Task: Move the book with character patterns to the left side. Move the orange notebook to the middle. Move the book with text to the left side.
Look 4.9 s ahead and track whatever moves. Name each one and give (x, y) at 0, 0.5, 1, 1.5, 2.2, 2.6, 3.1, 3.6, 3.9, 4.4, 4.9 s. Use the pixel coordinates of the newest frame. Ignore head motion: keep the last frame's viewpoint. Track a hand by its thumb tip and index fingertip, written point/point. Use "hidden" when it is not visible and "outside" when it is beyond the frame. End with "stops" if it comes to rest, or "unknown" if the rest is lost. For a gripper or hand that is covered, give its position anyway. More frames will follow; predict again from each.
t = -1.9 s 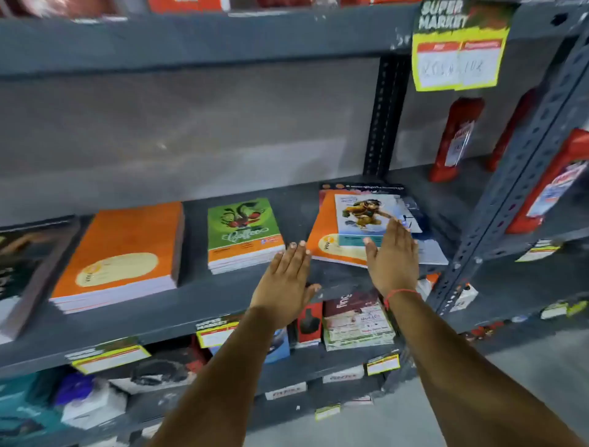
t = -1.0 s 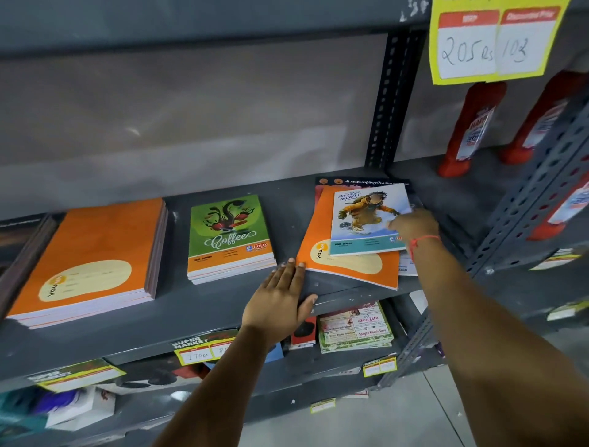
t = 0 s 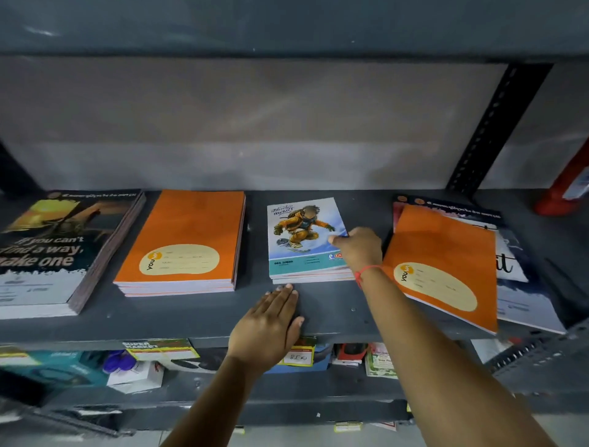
orange notebook: (444, 263) (452, 262) (455, 269) (439, 241) (177, 235) (184, 239) stops
"Present is a gift" notebook: (514, 267) (514, 267) (514, 267) (514, 267) (514, 267) (514, 267) (484, 257) (482, 259) (484, 259) (352, 219) outside
left hand: (301, 308)/(293, 310) (347, 307)/(353, 302) (394, 278)/(391, 277) (376, 258)/(374, 242) (124, 261)/(126, 256) (152, 240)/(145, 227) (413, 272)/(401, 289) (429, 283)/(419, 282) (419, 278)/(410, 273) (286, 244)/(284, 241) outside
right hand: (329, 234)/(340, 247) (399, 245)/(411, 245) (486, 322)/(489, 324) (461, 270)/(465, 262) (209, 247)/(223, 244) (233, 230)/(249, 220) (471, 275)/(473, 275) (530, 309)/(533, 313) (537, 301)/(534, 299) (405, 251)/(415, 247) (69, 270)/(65, 266)

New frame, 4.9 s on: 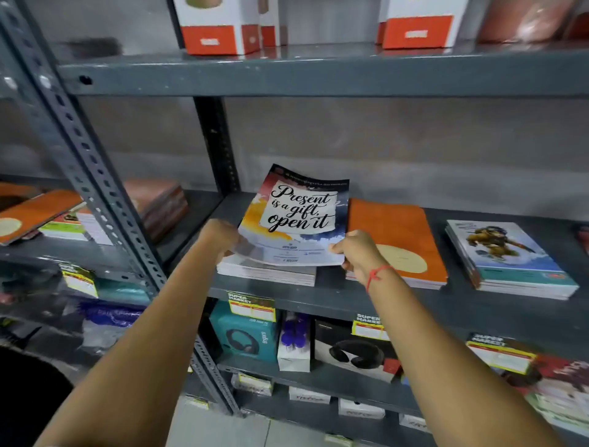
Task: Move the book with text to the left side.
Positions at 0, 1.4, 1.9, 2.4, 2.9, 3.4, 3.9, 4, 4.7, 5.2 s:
"Present is a gift" notebook: (296, 214) (399, 218) (399, 218) (399, 218) (399, 218) (399, 218) (399, 218) (399, 218) hidden hidden
"Present is a gift" notebook: hidden outside outside outside outside (502, 214) (286, 221) (283, 225) (285, 237) (275, 236)
stack of large quote-cover notebooks: (269, 270) (269, 270) (269, 270) (269, 270) (269, 270) (269, 270) (269, 270) (269, 270) (274, 283) (264, 281)
left hand: (241, 238)/(246, 236) outside outside outside outside (441, 238)/(451, 233) (225, 249)/(225, 246) (220, 252)/(223, 249) (220, 213)/(241, 225) (216, 232)/(233, 236)
right hand: (330, 249)/(337, 244) outside outside outside outside (573, 256)/outside (313, 255)/(320, 251) (307, 257)/(315, 254) (322, 223)/(318, 229) (305, 240)/(312, 239)

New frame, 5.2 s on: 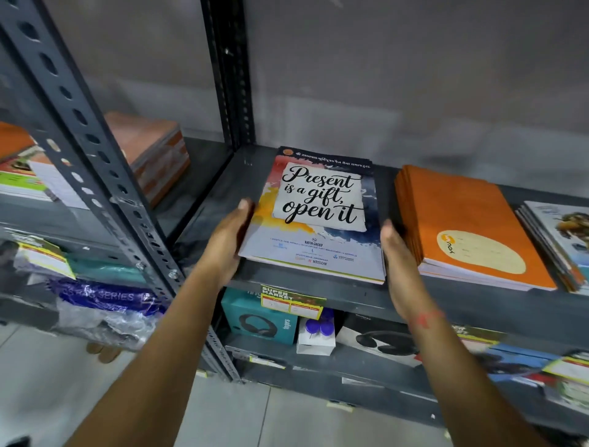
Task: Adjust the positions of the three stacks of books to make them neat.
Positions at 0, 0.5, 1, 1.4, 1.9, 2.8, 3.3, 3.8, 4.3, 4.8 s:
"Present is a gift" notebook: (318, 210) (319, 209) (320, 203) (322, 202) stops
stack of large quote-cover notebooks: (313, 272) (313, 267) (314, 262) (314, 261) (314, 259) (305, 259) stops
left hand: (248, 204)/(271, 211) (255, 258)/(247, 224) (255, 253)/(247, 231) (255, 247)/(246, 231) (255, 244)/(249, 229) (302, 261)/(281, 237) (431, 260)/(412, 243) (428, 264)/(418, 244) (428, 255)/(414, 241) (428, 255)/(411, 240)
right hand: (384, 226)/(373, 218) (362, 281)/(385, 241) (367, 271)/(380, 242) (364, 271)/(379, 243) (366, 266)/(379, 243) (413, 285)/(416, 258) (546, 267)/(533, 250) (530, 283)/(532, 254) (531, 277)/(532, 255) (538, 285)/(540, 259)

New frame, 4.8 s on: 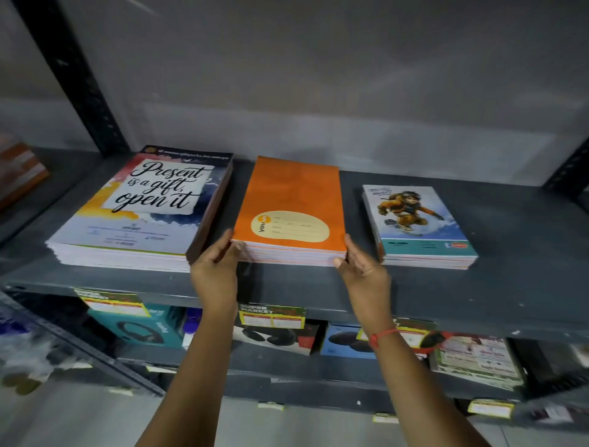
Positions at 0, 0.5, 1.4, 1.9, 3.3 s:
left hand: (236, 243)/(226, 230) (395, 242)/(379, 216) (391, 259)/(375, 229) (387, 253)/(379, 233) (240, 245)/(233, 228)
right hand: (333, 260)/(343, 236) (485, 245)/(488, 235) (453, 262)/(462, 234) (456, 259)/(461, 237) (336, 255)/(345, 237)

